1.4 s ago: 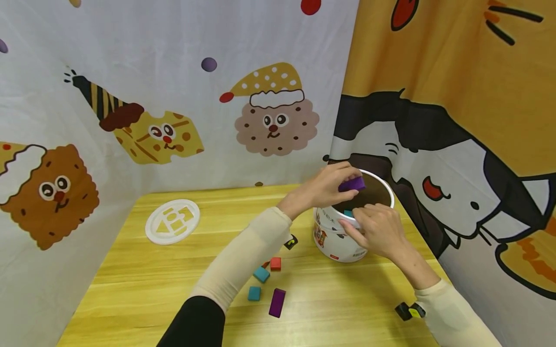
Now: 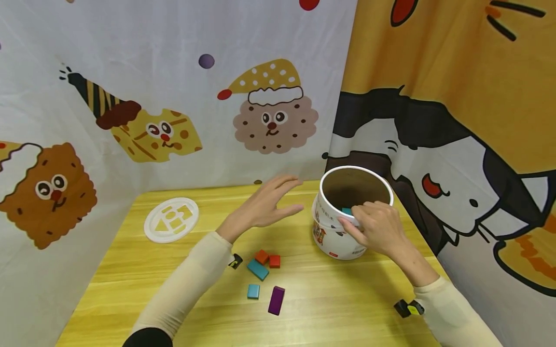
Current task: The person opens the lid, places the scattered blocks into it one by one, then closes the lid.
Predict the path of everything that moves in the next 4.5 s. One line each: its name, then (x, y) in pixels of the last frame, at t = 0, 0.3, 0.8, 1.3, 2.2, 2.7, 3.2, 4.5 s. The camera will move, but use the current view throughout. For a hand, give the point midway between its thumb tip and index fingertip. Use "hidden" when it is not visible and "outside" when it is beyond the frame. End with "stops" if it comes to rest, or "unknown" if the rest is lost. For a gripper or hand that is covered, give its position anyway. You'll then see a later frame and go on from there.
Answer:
red square block: (261, 256) (261, 256) (261, 256) (262, 256) (258, 251) (262, 230) (280, 206) (349, 179)
left hand: (304, 195) (283, 217) (273, 248) (268, 260) (262, 253) (268, 233) (285, 208) (355, 182)

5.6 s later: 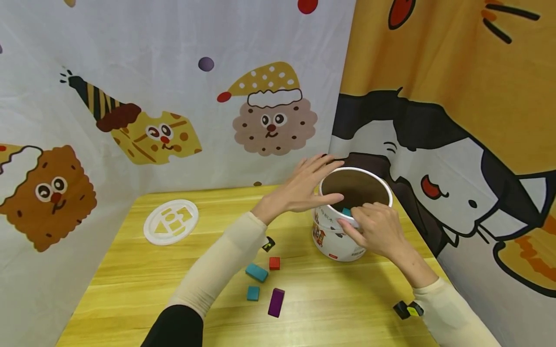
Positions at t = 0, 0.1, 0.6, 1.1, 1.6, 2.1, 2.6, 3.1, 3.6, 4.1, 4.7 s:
red square block: (275, 263) (275, 263) (275, 263) (275, 263) (275, 264) (275, 264) (280, 243) (300, 207) (325, 185) (349, 181) hidden
left hand: (344, 180) (335, 180) (292, 209) (285, 253) (283, 266) (280, 267) (287, 246) (304, 210) (330, 187) (357, 183) (358, 184)

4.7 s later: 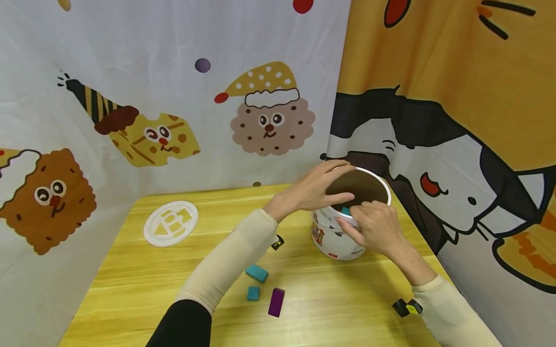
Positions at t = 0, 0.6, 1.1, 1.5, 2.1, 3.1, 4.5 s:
teal rectangular block: (257, 273) (257, 273) (257, 273) (257, 273) (257, 272) (255, 258) (304, 177)
left hand: (356, 183) (321, 194) (283, 226) (273, 256) (265, 276) (262, 263) (315, 178)

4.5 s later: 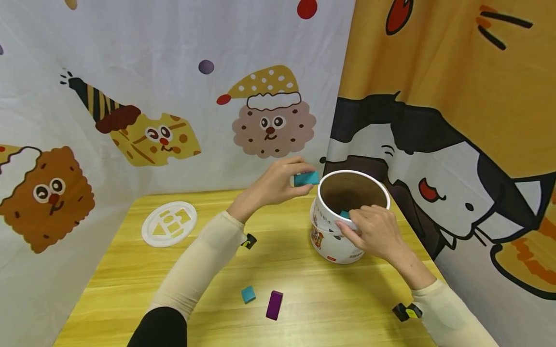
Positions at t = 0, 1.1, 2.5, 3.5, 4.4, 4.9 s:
teal square block: (248, 294) (248, 294) (248, 294) (248, 293) (247, 284) (259, 253)
left hand: (316, 181) (359, 179) (273, 230) (257, 296) (254, 287) (265, 256)

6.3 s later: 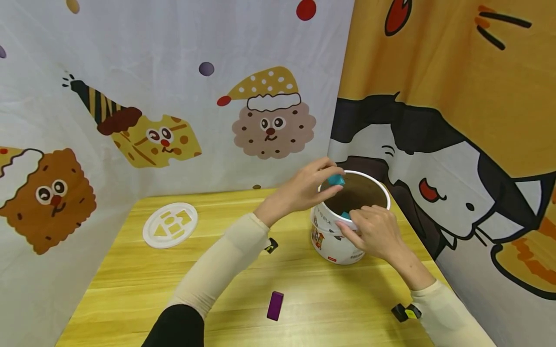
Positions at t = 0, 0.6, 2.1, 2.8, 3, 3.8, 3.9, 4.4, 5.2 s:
teal square block: (336, 180) (349, 177) hidden hidden hidden hidden hidden hidden hidden
purple rectangular block: (275, 306) (275, 306) (275, 306) (275, 306) (276, 304) (274, 303) (274, 303) (275, 274) (294, 196)
left hand: (345, 183) (359, 179) (301, 230) (286, 292) (286, 301) (276, 306) (276, 305) (280, 274) (300, 195)

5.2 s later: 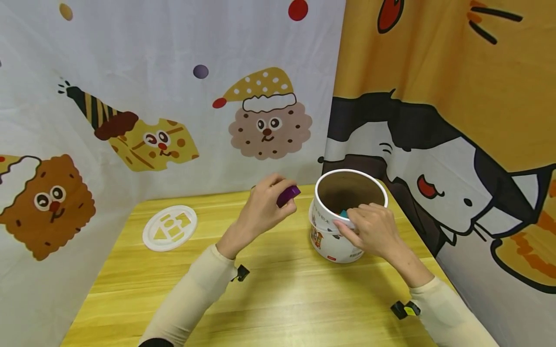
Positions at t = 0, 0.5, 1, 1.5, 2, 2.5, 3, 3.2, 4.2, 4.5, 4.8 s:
purple rectangular block: (288, 196) (311, 177) (340, 180) (346, 187) hidden hidden hidden hidden hidden hidden hidden
left hand: (296, 195) (320, 176) (350, 179) (356, 187) (356, 184) (324, 184) (274, 197) (253, 205) (188, 239) (186, 245) (183, 250)

